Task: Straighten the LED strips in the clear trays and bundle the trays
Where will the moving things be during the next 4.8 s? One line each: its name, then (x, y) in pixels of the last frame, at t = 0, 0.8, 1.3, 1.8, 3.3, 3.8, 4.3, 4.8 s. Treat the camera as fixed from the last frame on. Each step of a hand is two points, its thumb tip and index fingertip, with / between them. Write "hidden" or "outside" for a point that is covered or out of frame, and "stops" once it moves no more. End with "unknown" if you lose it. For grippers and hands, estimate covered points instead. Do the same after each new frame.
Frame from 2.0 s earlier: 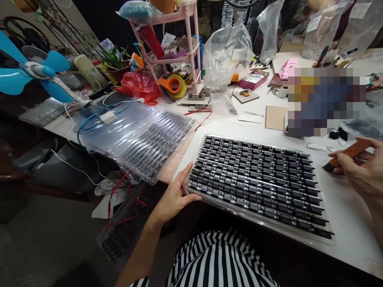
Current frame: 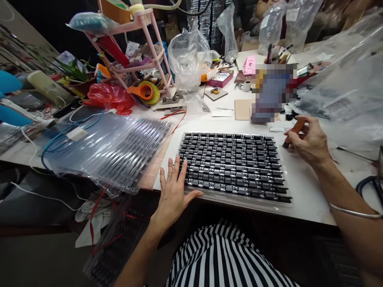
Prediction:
brown-handled blade tool: (295, 131) (296, 129) (298, 125) (313, 126) (300, 150) (299, 150) (306, 150) (309, 163)
left hand: (201, 190)/(186, 161) (233, 194)/(222, 164) (251, 195)/(245, 167) (281, 202)/(280, 177) (290, 205)/(287, 182) (289, 205)/(287, 182) (289, 204)/(288, 181) (293, 205)/(288, 181)
right hand: (287, 134)/(297, 117) (291, 132)/(298, 112) (294, 131)/(298, 110) (307, 131)/(311, 110) (294, 152)/(289, 134) (293, 153)/(287, 135) (299, 150)/(295, 132) (313, 158)/(304, 147)

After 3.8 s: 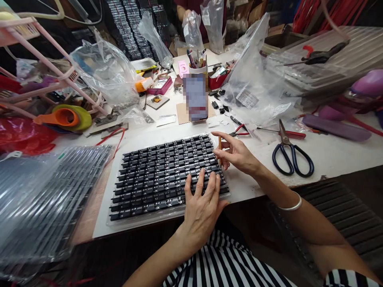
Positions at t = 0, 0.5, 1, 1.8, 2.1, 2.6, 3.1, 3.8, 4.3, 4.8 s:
brown-handled blade tool: (220, 146) (222, 145) (229, 156) (246, 153) (244, 154) stops
left hand: (226, 198)/(220, 177) (226, 197)/(221, 176) (228, 197)/(221, 176) (141, 217)/(124, 196) (135, 219)/(115, 197) (142, 234)/(134, 219) (161, 235)/(157, 218) (160, 230)/(158, 220) (170, 231)/(170, 216) (169, 228)/(171, 215)
right hand: (213, 152)/(210, 134) (215, 148)/(214, 131) (228, 152)/(224, 141) (244, 149)/(252, 136) (240, 153)/(248, 136) (239, 155)/(249, 136) (241, 154)/(250, 135) stops

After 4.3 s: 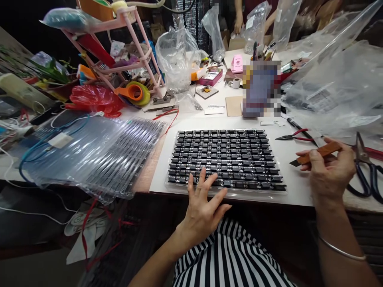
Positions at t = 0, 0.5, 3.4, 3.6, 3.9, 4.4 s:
brown-handled blade tool: (316, 154) (315, 153) hidden hidden hidden (306, 153)
clear ribbed plastic tray lid: (123, 155) (123, 155) hidden (112, 159) (106, 148) (216, 158)

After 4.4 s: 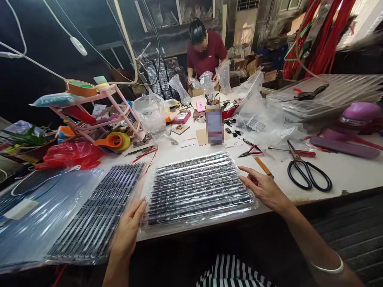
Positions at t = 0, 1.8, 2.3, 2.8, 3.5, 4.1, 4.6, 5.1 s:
clear tray of black LED strips: (197, 189) (195, 187) (232, 203) (300, 249) (371, 252) (375, 254) outside outside
clear ribbed plastic tray lid: (197, 187) (199, 187) (254, 204) (326, 252) outside outside outside outside
right hand: (240, 176)/(237, 167) (238, 174)/(240, 169) (301, 232)/(292, 226) outside/(373, 241) outside outside outside outside

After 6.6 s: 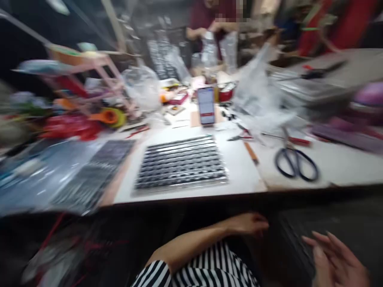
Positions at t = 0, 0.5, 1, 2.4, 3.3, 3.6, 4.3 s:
clear tray of black LED strips: (96, 174) (96, 174) (93, 178) (116, 184) (182, 169) (192, 176) (169, 129)
left hand: (269, 224)/(266, 220) (95, 227)/(101, 226) (54, 213)/(55, 220) (58, 187)/(77, 178) (129, 176)/(134, 165) (127, 204)/(134, 183) (102, 131)/(112, 136)

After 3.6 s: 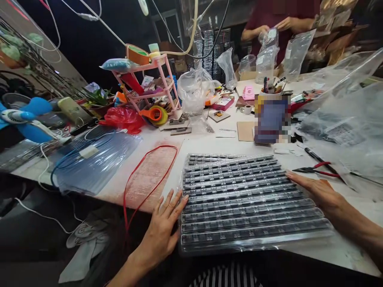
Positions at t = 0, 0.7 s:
clear tray of black LED strips: (245, 203) (224, 140)
left hand: (177, 218)/(187, 197) (168, 136)/(171, 141)
right hand: (302, 198)/(292, 175) (297, 137)/(295, 146)

